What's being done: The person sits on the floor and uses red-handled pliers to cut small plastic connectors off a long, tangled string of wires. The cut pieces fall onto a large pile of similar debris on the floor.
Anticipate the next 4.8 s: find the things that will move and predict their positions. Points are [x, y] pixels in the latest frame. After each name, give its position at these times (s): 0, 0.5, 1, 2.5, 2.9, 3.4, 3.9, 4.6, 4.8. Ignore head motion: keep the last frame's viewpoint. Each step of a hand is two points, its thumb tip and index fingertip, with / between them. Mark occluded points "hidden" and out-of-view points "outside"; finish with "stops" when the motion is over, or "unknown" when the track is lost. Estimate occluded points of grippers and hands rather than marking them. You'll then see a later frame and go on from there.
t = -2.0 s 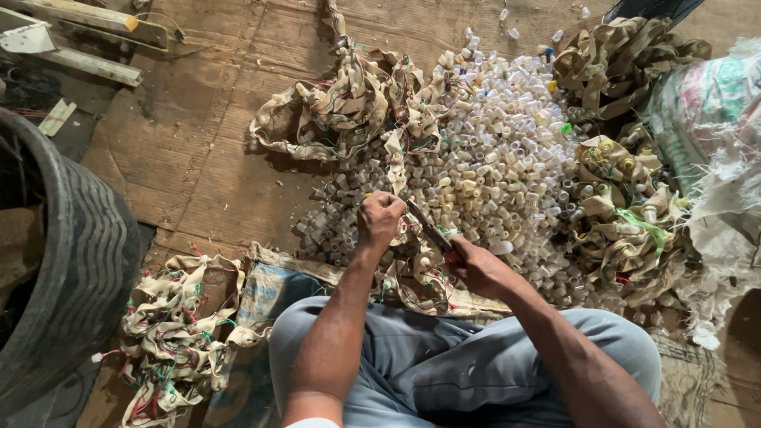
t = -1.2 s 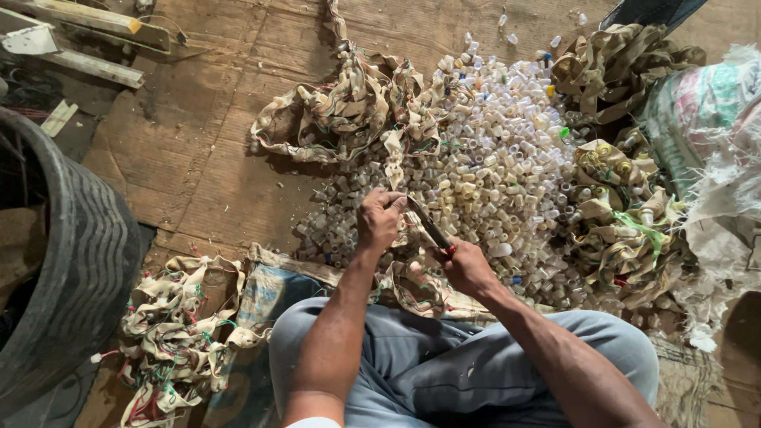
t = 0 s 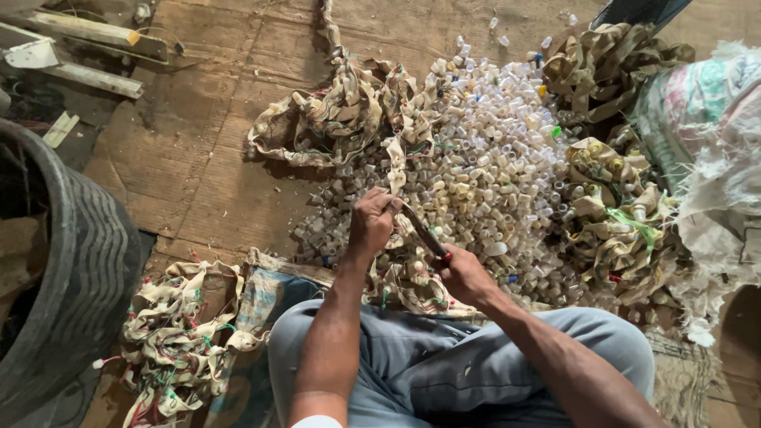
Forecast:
left hand: [397, 203]/[397, 205] [392, 197]/[399, 204] [391, 194]/[392, 208] [391, 187]/[396, 201] [386, 187]/[393, 198] [394, 188]/[386, 205] stops
right hand: [433, 255]/[429, 261] [439, 243]/[446, 244] [442, 257]/[436, 256] [436, 258]/[436, 264] [437, 250]/[440, 263] [432, 262]/[434, 265] [426, 262]/[431, 266] [428, 263]/[438, 248] [426, 259]/[424, 253]

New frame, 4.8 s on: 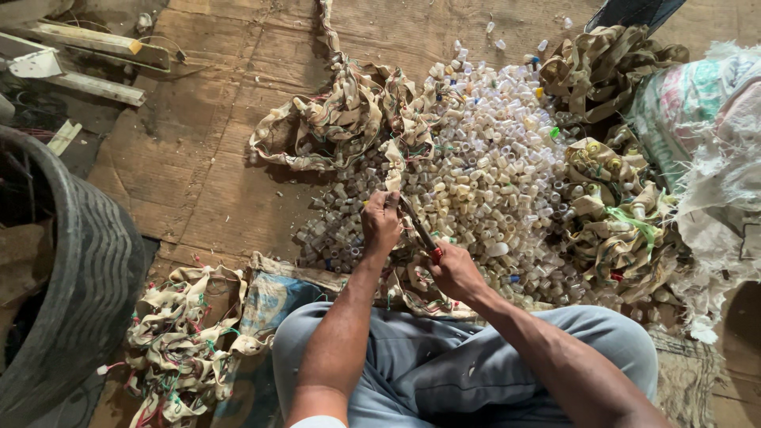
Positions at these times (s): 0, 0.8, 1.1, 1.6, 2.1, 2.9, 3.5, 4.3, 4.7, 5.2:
red-handled pliers: [423, 234] [435, 223] [459, 192] [467, 186] [480, 185] [446, 226] [433, 231] [469, 214] [444, 229] [472, 196]
long tangled beige wire string: [392, 169] [395, 172] [413, 181] [424, 188] [407, 183] [394, 175] [399, 178] [394, 175] [392, 174] [422, 179]
left hand: [396, 191]/[395, 202] [400, 199]/[397, 213] [425, 231]/[415, 234] [427, 228]/[408, 219] [428, 227]/[429, 215] [402, 197]/[398, 195] [407, 203]/[406, 207] [399, 199]/[398, 201] [394, 198]/[394, 200] [426, 219]/[427, 220]
right hand: [426, 259]/[424, 254] [436, 245]/[435, 252] [449, 214]/[448, 208] [446, 211]/[455, 204] [453, 212]/[465, 204] [452, 251]/[446, 249] [437, 259]/[432, 239] [457, 225]/[454, 237] [442, 245]/[447, 259] [449, 217]/[457, 196]

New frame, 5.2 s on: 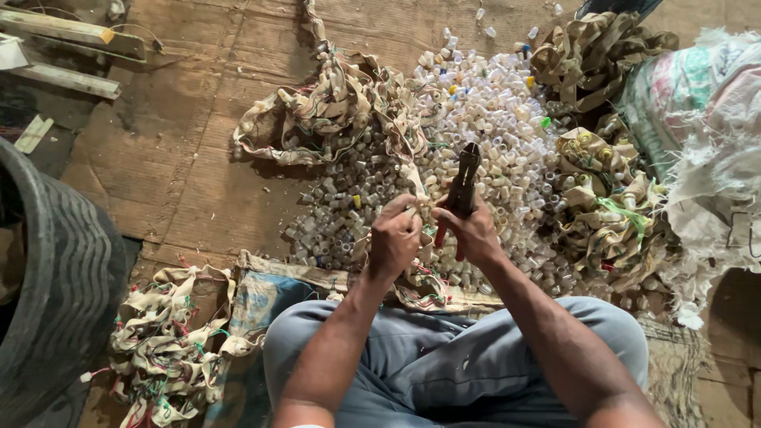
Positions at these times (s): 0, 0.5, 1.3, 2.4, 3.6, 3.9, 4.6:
red-handled pliers: [461, 190] [444, 199] [443, 245] [423, 230] [449, 211] [442, 218] [454, 189]
long tangled beige wire string: [410, 174] [405, 177] [391, 160] [389, 160] [390, 157] [386, 161] [402, 175]
left hand: [415, 215]/[416, 215] [422, 222]/[420, 209] [401, 202]/[399, 198] [389, 192]/[388, 189] [387, 194]/[386, 191] [376, 193]/[379, 193] [398, 213]/[389, 212]
right hand: [439, 211]/[446, 190] [431, 223]/[439, 216] [440, 250]/[437, 241] [432, 259]/[427, 252] [438, 230]/[439, 247] [438, 236]/[449, 253] [434, 220]/[442, 213]

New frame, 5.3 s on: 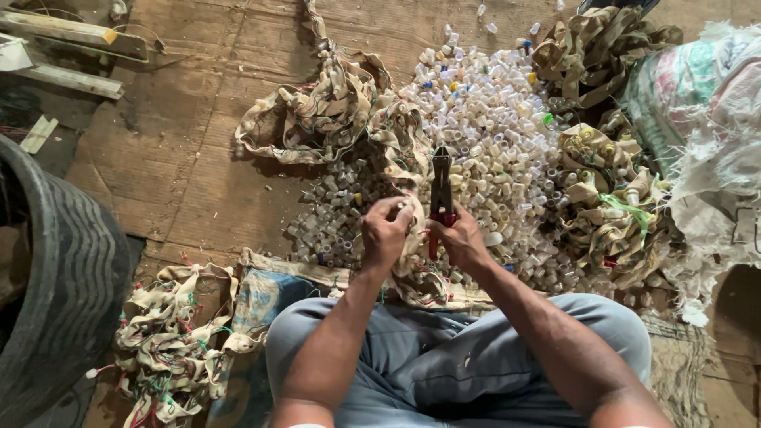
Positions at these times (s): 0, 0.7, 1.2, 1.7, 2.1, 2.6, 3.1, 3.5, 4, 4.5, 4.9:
red-handled pliers: [441, 196] [447, 190] [485, 194] [417, 187] [419, 130] [422, 52] [492, 216] [470, 245] [449, 227] [435, 216] [444, 218]
long tangled beige wire string: [404, 176] [329, 164] [397, 209] [447, 164] [483, 203] [434, 157] [379, 210] [341, 222] [345, 224] [354, 219] [348, 217]
left hand: [405, 207]/[401, 196] [274, 152]/[269, 143] [413, 249]/[426, 235] [495, 344]/[507, 337] [493, 337]/[507, 332] [435, 262]/[438, 247] [338, 245]/[329, 229] [397, 233]/[395, 218] [408, 239]/[410, 221] [424, 251]/[421, 241] [415, 238]/[413, 234]
right hand: [428, 221]/[433, 215] [434, 209]/[435, 205] [468, 198]/[467, 201] [417, 209]/[423, 175] [430, 48]/[444, 37] [420, 75]/[429, 84] [490, 224]/[491, 232] [465, 261]/[466, 248] [435, 255]/[446, 250] [433, 236]/[431, 241] [440, 232]/[436, 235]

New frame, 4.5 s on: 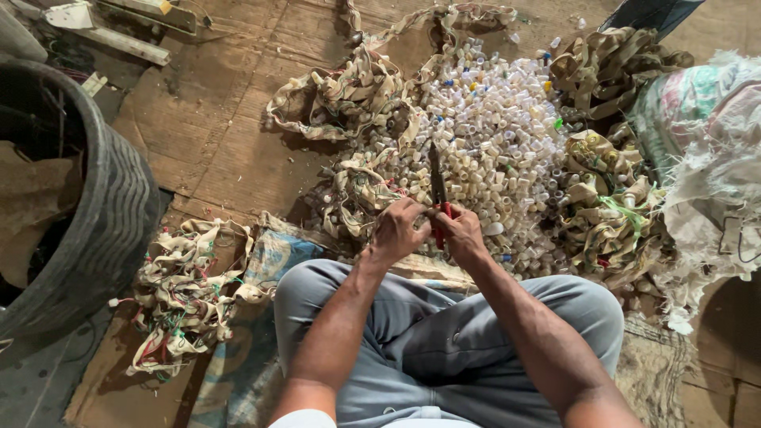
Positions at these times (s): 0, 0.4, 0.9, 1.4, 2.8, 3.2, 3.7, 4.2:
red-handled pliers: [438, 190] [446, 193] [442, 219] [431, 227] [429, 229] [436, 221] [445, 203] [452, 194]
long tangled beige wire string: [363, 184] [357, 182] [352, 179] [352, 175] [350, 179] [367, 184] [386, 184] [380, 184]
left hand: [424, 220]/[422, 211] [417, 208]/[416, 206] [395, 189]/[393, 187] [399, 189]/[395, 185] [395, 187]/[395, 184] [351, 176]/[357, 195] [395, 204]/[388, 220] [430, 221]/[427, 190]
right hand: [434, 208]/[431, 214] [440, 206]/[437, 209] [452, 255]/[453, 250] [448, 260]/[445, 252] [429, 247]/[436, 265] [434, 239]/[438, 256] [432, 229]/[432, 223] [438, 222]/[443, 216]

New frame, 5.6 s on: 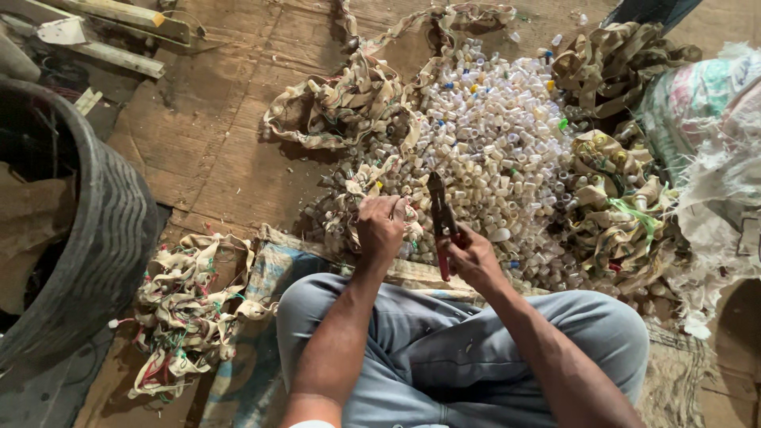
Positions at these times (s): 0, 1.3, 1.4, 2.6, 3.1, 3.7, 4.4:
red-handled pliers: [442, 219] [431, 230] [431, 230] [437, 225] [447, 209] [452, 204] [432, 205]
long tangled beige wire string: [363, 184] [363, 182] [363, 182] [363, 183] [379, 198] stops
left hand: [404, 198]/[398, 197] [392, 214]/[401, 211] [391, 214]/[402, 206] [401, 211]/[400, 208] [384, 213]/[381, 235] [424, 237]/[425, 220] [417, 228]/[416, 224]
right hand: [442, 241]/[439, 230] [443, 257]/[440, 232] [445, 256]/[438, 230] [438, 241]/[434, 246] [428, 238]/[435, 230] [435, 230]/[441, 218] [425, 233]/[432, 223]

